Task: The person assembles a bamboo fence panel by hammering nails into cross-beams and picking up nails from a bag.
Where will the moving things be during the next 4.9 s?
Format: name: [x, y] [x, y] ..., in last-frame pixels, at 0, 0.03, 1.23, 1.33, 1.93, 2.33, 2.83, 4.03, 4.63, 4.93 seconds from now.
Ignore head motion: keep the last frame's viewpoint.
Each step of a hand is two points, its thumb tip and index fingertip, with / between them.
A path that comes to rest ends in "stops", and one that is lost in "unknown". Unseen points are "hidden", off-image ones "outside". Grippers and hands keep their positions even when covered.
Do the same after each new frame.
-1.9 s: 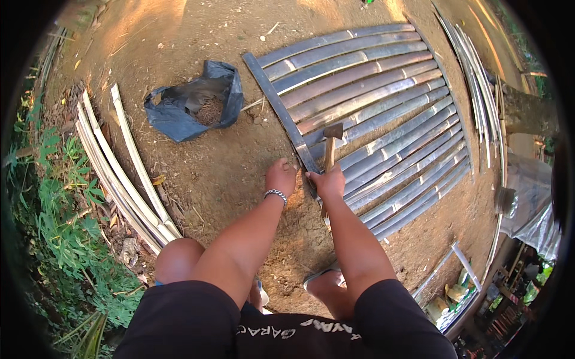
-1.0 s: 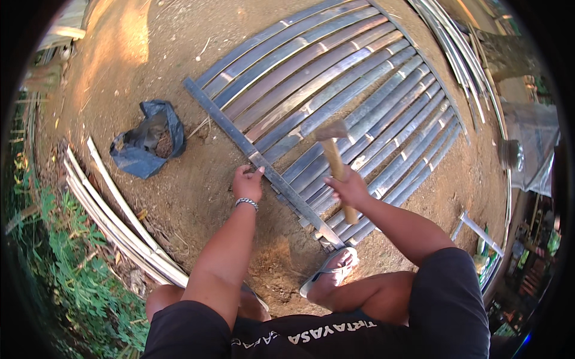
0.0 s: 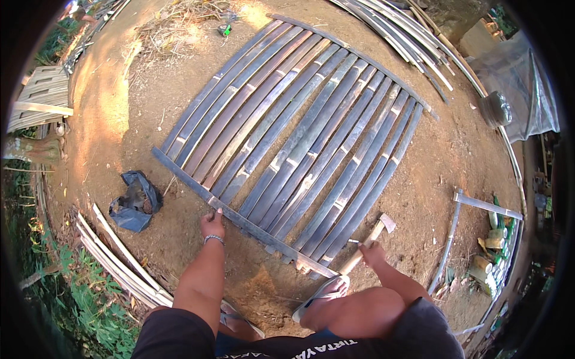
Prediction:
bamboo fence panel: [295, 135] [295, 135] [308, 134] [307, 134] [307, 134] [305, 132] [306, 133] [311, 116] stops
left hand: [222, 209]/[216, 215] [222, 211]/[217, 218] [248, 214]/[237, 213] [246, 213]/[236, 212] [250, 213]/[235, 212] [252, 211]/[235, 212] [249, 210]/[237, 208] [257, 189]/[251, 181] [276, 210]/[270, 181] [273, 214]/[272, 183]
right hand: [359, 245]/[372, 247] [358, 246]/[372, 248] [313, 273]/[309, 256] [314, 270]/[306, 254] [317, 271]/[302, 256] [316, 271]/[302, 257] [317, 272]/[301, 256] [333, 233]/[326, 215] [333, 236]/[327, 216] [322, 226]/[320, 208]

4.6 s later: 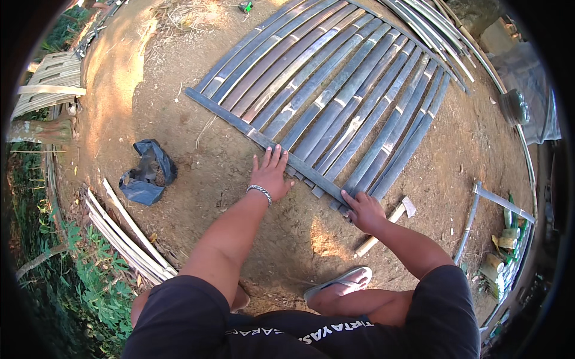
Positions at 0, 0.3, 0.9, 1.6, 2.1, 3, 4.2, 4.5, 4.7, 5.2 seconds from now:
left hand: [289, 183]/[284, 151] [285, 187]/[285, 153] [283, 181]/[285, 155] [278, 164]/[263, 143] [268, 167]/[256, 156] [274, 150]/[265, 158] [277, 150]/[269, 158] [276, 150]/[267, 158] [276, 153]/[267, 161] [248, 113]/[237, 105]
right hand: [349, 214]/[343, 192] [338, 202]/[337, 183] [287, 176]/[289, 147] [287, 180]/[286, 153] [288, 181]/[286, 151] [289, 182]/[289, 153] [288, 151]/[294, 132] [287, 154]/[293, 133] [286, 155]/[292, 134] [287, 160]/[294, 139]

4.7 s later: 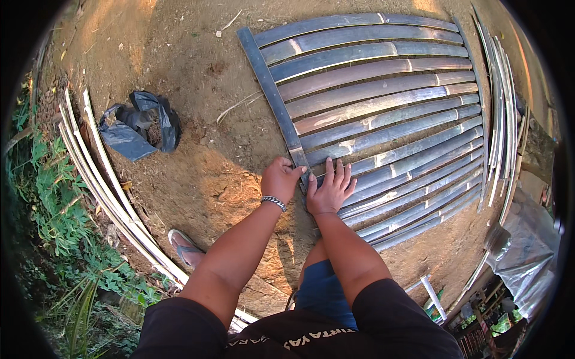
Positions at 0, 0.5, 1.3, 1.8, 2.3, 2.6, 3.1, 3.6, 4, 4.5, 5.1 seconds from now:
black plastic bag of nails: [140, 126] [140, 126] [140, 126] [140, 126] [140, 126] [140, 126] [140, 126] [146, 121] [179, 139] [185, 126] [185, 126]
left hand: [303, 169]/[289, 169] [303, 114]/[296, 94] [307, 110]/[301, 90] [289, 127]/[278, 104] [280, 234]/[272, 216] [252, 232]/[244, 218] [235, 211]/[225, 201] [187, 135]/[178, 126] [228, 141]/[223, 131] [193, 138]/[190, 129] [192, 140]/[191, 129]
right hand: [312, 176]/[330, 158] [309, 180]/[328, 163] [309, 179]/[328, 161] [312, 174]/[330, 156] [311, 170]/[330, 153] [309, 173]/[332, 155] [300, 163]/[319, 142] stops

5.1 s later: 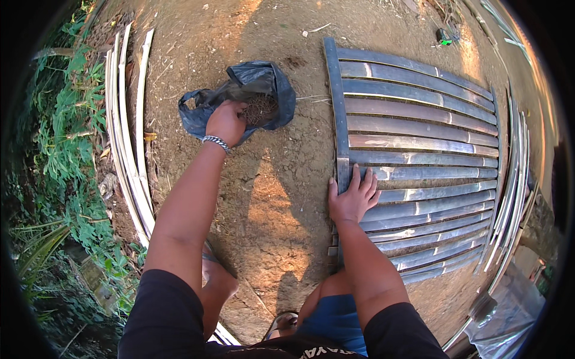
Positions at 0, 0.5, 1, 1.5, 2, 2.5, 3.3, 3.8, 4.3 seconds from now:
wooden-handled hatchet: hidden hidden hidden [369, 306] [360, 305] [375, 312] [383, 217] [363, 198] [364, 193]
small metal nail: hidden hidden [237, 108] [232, 121] [297, 232] [344, 180] [344, 176] stops
left hand: [240, 117]/[243, 107] [238, 115]/[239, 108] [232, 113]/[234, 109] [236, 126]/[233, 124] [298, 230]/[298, 228] [342, 180]/[339, 179] [343, 177]/[339, 178] stops

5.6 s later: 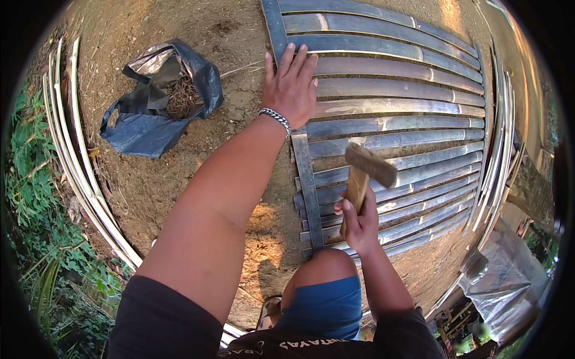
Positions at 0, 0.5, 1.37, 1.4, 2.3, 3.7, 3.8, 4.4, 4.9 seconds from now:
wooden-handled hatchet: [359, 184] [346, 187] [346, 190] [355, 199] [337, 167] [328, 173] [333, 165] [379, 181] [376, 179]
left hand: [315, 80]/[315, 54] [315, 78]/[316, 54] [313, 79]/[315, 55] [313, 79]/[315, 54] [309, 82]/[313, 56] [309, 82]/[314, 56] [308, 82]/[313, 57] [308, 81]/[312, 57] [287, 138]/[275, 121]
right hand: [346, 202]/[355, 178] [336, 204]/[340, 181] [338, 203]/[341, 185] [339, 204]/[342, 186] [335, 195]/[339, 178] [334, 192]/[339, 177] [333, 189]/[340, 179] [360, 187]/[367, 184] [357, 183]/[365, 181]

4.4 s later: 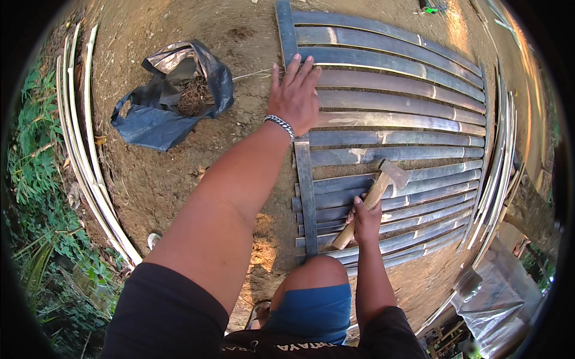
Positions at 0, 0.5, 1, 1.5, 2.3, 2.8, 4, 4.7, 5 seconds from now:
wooden-handled hatchet: [375, 193] [373, 191] [371, 188] [354, 180] [354, 182] [359, 210] [359, 206] [344, 209] [340, 205]
left hand: [312, 92]/[318, 69] [288, 146]/[279, 128] [294, 187]/[290, 176] [296, 184]/[292, 173] [299, 194]/[295, 177] [299, 194]/[293, 177] [294, 189]/[293, 174] stops
right hand: [356, 197]/[363, 196] [353, 193]/[361, 192] [352, 192]/[360, 190] [337, 192]/[350, 187] [351, 202]/[360, 187] [372, 207]/[365, 198] [374, 197]/[373, 192] [347, 227]/[351, 212] [334, 222]/[342, 211]

